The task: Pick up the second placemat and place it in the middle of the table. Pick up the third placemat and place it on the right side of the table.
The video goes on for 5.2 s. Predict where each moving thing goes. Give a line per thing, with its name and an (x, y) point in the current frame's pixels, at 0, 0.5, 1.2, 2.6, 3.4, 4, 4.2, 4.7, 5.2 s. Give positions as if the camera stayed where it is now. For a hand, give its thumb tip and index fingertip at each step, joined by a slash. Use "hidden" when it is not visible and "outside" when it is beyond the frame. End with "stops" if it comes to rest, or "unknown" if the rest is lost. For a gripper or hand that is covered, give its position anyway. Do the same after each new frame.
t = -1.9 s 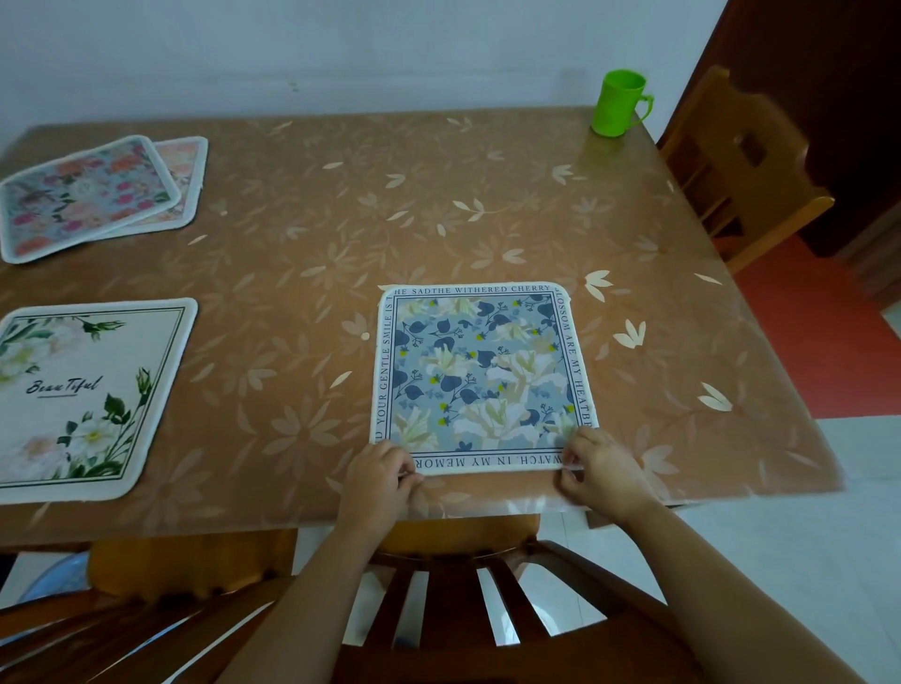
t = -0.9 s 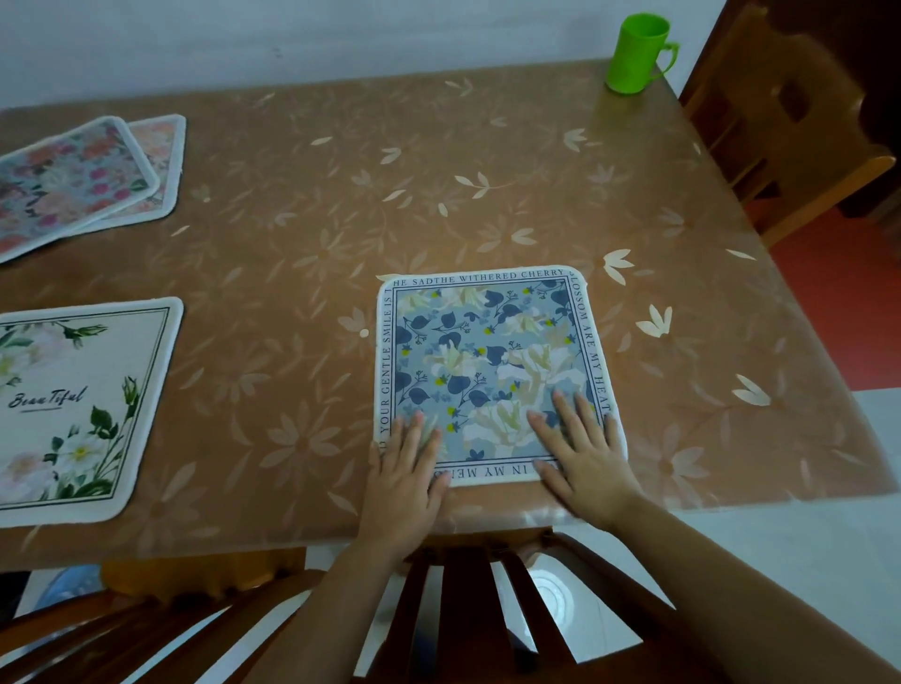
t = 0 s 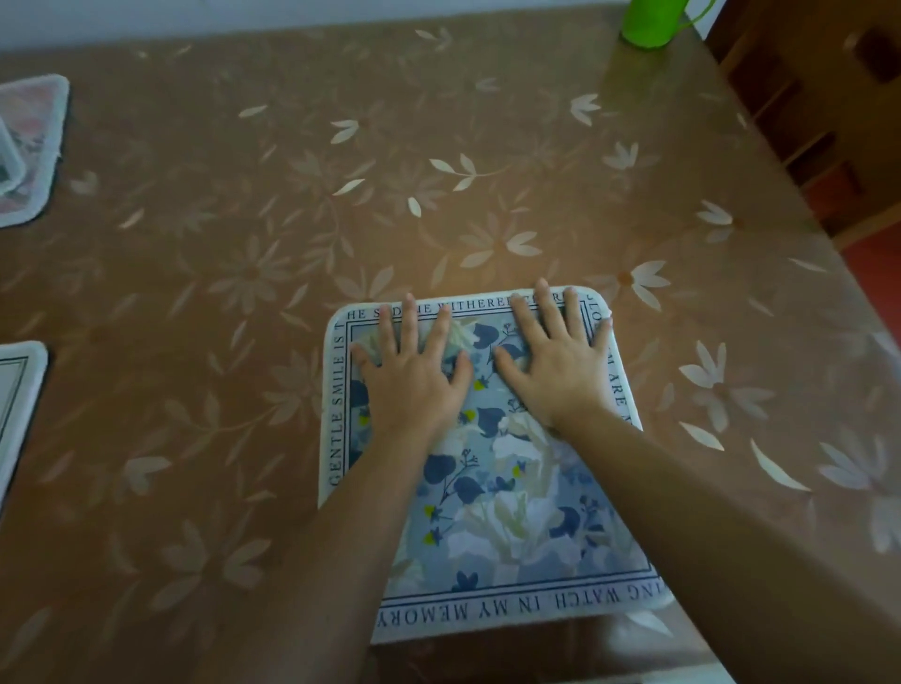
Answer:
left hand: (462, 348)/(440, 301) (443, 414)/(411, 362) (480, 643)/(452, 574) unknown
right hand: (497, 345)/(518, 290) (522, 408)/(555, 351) (516, 582)/(538, 497) unknown

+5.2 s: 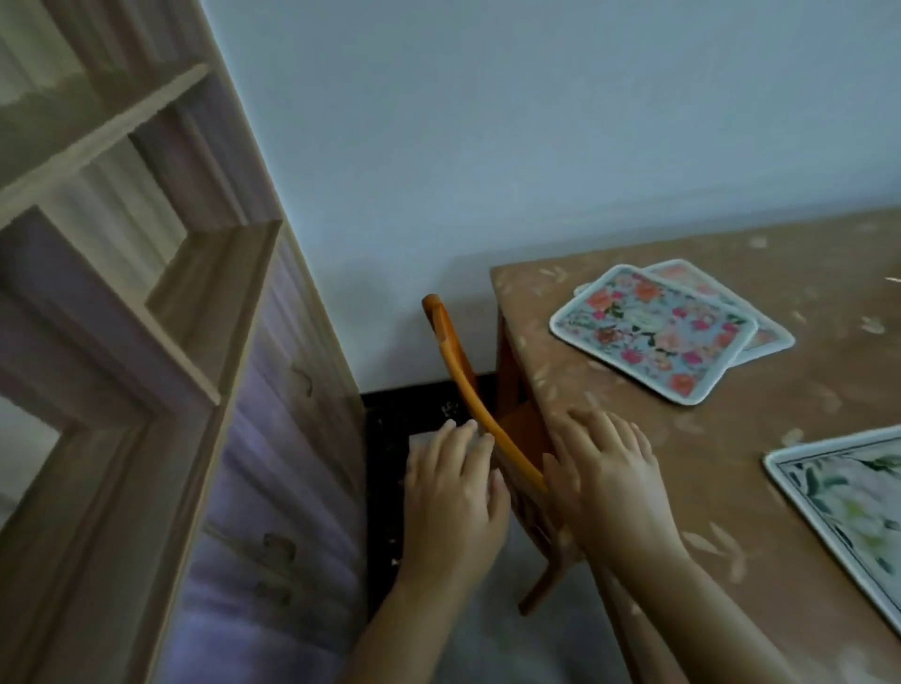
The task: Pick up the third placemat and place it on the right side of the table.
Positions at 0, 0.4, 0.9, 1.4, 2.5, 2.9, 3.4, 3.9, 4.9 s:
light blue placemat with pink roses: (653, 330) (653, 330) (653, 330) (653, 330) (646, 319) (644, 344) (722, 432) outside hidden
left hand: (496, 475)/(489, 439) (533, 358)/(537, 333) (584, 326)/(593, 309) (600, 354)/(609, 336) (610, 342)/(615, 335) (615, 353)/(620, 346) (685, 422)/(696, 413) outside unknown
right hand: (549, 466)/(554, 424) (579, 366)/(596, 338) (650, 336)/(670, 317) (632, 366)/(654, 352) (636, 355)/(645, 350) (643, 372)/(650, 372) (726, 464)/(734, 464) outside unknown

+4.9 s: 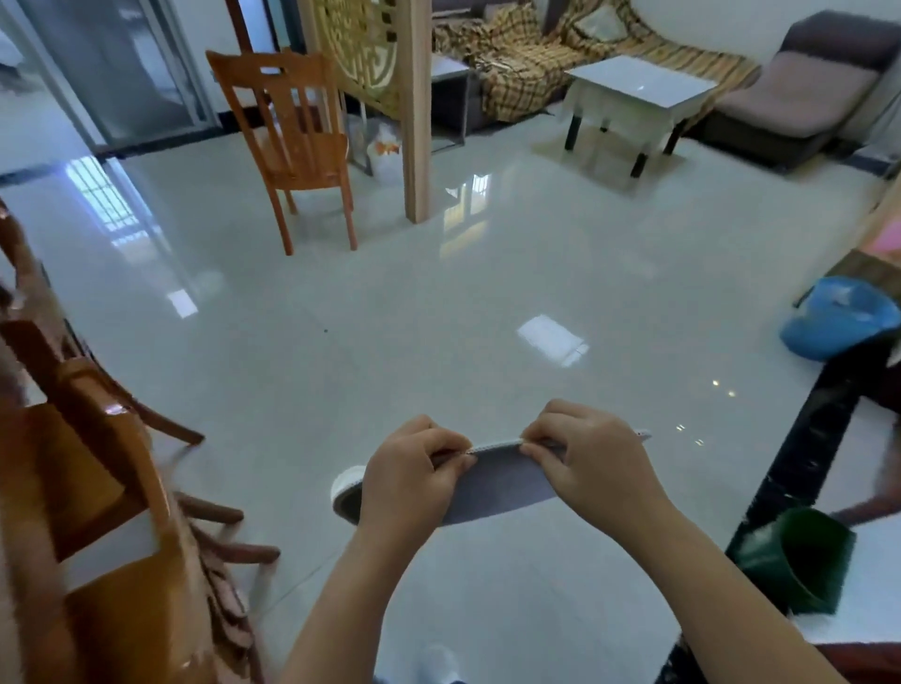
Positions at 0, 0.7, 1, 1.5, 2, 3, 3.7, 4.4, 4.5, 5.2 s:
light blue placemat with pink roses: (490, 479) (365, 253) (319, 195) (201, 173) (82, 128) outside outside outside outside outside
left hand: (464, 454)/(468, 454) (343, 225)/(344, 224) (301, 189)/(301, 185) (169, 148)/(171, 146) (53, 110)/(54, 109) outside outside outside outside outside
right hand: (532, 446)/(535, 451) (377, 212)/(379, 213) (329, 170)/(331, 171) (188, 132)/(191, 133) (78, 97)/(79, 99) outside outside outside outside outside

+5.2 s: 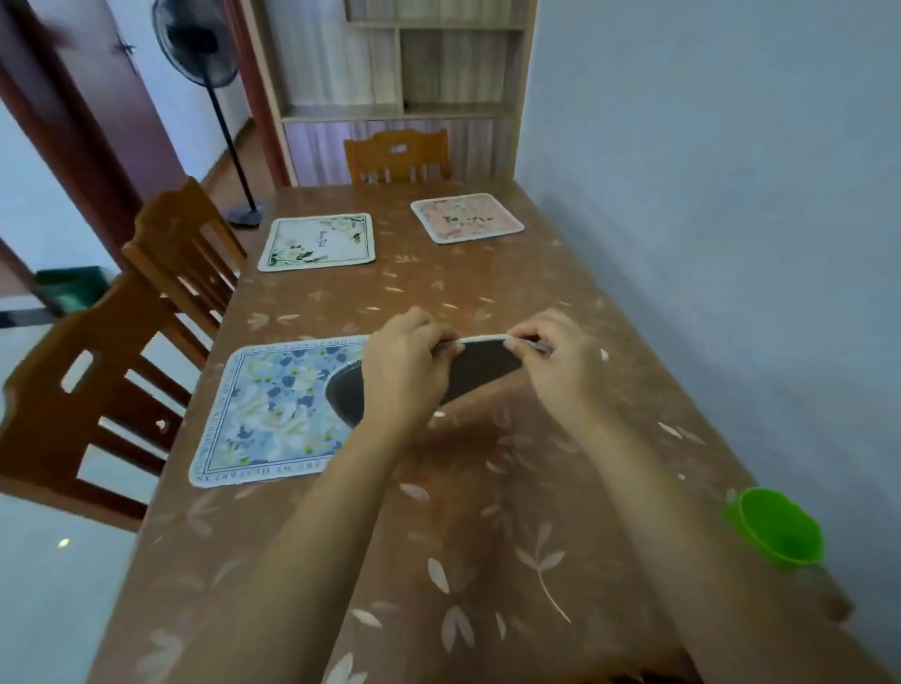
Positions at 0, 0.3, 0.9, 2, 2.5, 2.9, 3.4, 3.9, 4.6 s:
light blue placemat with pink roses: (472, 367) (502, 469) (527, 497) (556, 499) (552, 488) (552, 485) (530, 486) (504, 505) (518, 494)
left hand: (451, 344)/(449, 340) (517, 516)/(515, 508) (548, 572)/(544, 562) (542, 601)/(537, 587) (532, 591)/(525, 576) (535, 586)/(532, 570) (537, 588)/(534, 584) (582, 575)/(582, 577) (511, 587)/(513, 581)
right hand: (512, 340)/(510, 340) (561, 496)/(561, 492) (588, 563)/(590, 560) (619, 588)/(614, 579) (592, 586)/(590, 558) (579, 568)/(576, 562) (585, 552)/(582, 548) (590, 567)/(586, 560) (625, 544)/(622, 530)

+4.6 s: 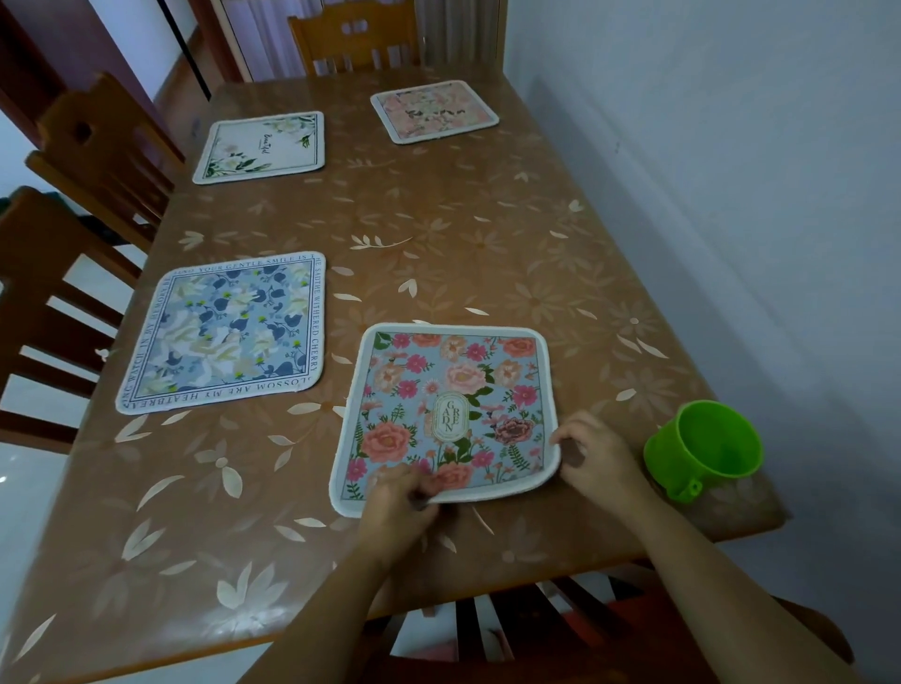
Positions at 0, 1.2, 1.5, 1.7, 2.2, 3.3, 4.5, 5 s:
light blue placemat with pink roses: (448, 413) (473, 423) (476, 425) stops
left hand: (435, 503)/(435, 498) (462, 524)/(458, 516) (461, 530)/(459, 524) (457, 531)/(455, 528) (450, 527)/(454, 521) (477, 532)/(460, 462) (447, 401)/(429, 362) (467, 482)/(453, 431)
right hand: (554, 461)/(552, 447) (561, 506)/(558, 499) (556, 505)/(555, 497) (558, 511)/(555, 506) (570, 510)/(561, 505) (509, 511)/(514, 442) (500, 393)/(512, 355) (510, 454)/(524, 418)

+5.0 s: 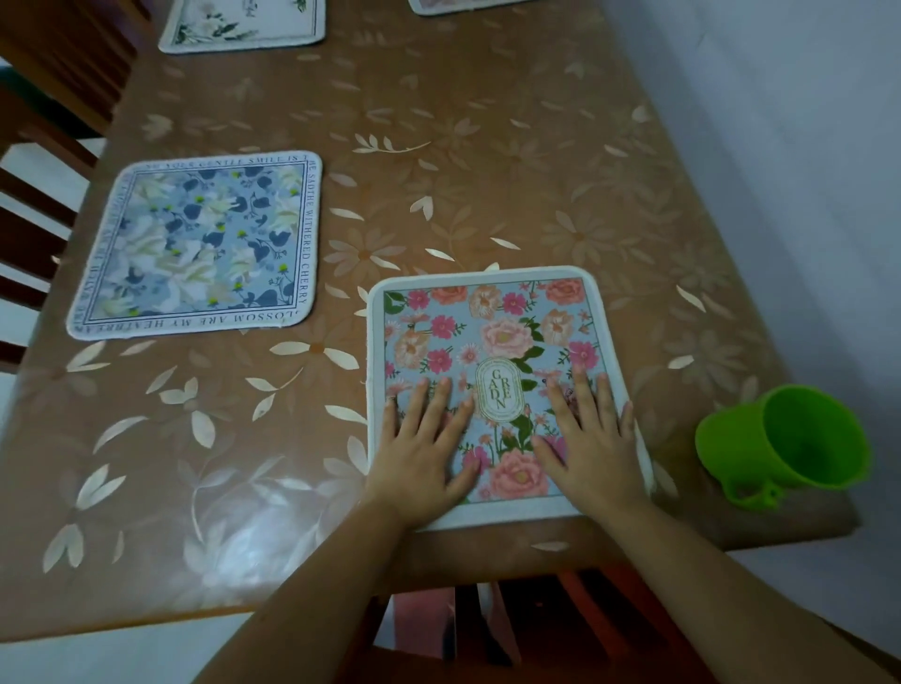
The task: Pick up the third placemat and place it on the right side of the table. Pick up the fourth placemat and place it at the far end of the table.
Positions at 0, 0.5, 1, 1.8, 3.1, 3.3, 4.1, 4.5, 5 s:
left hand: (480, 453)/(467, 391) (414, 481)/(401, 419) (57, 594)/(54, 556) outside outside outside outside outside outside
right hand: (534, 426)/(553, 380) (431, 482)/(441, 435) (140, 566)/(125, 523) outside outside outside outside outside outside

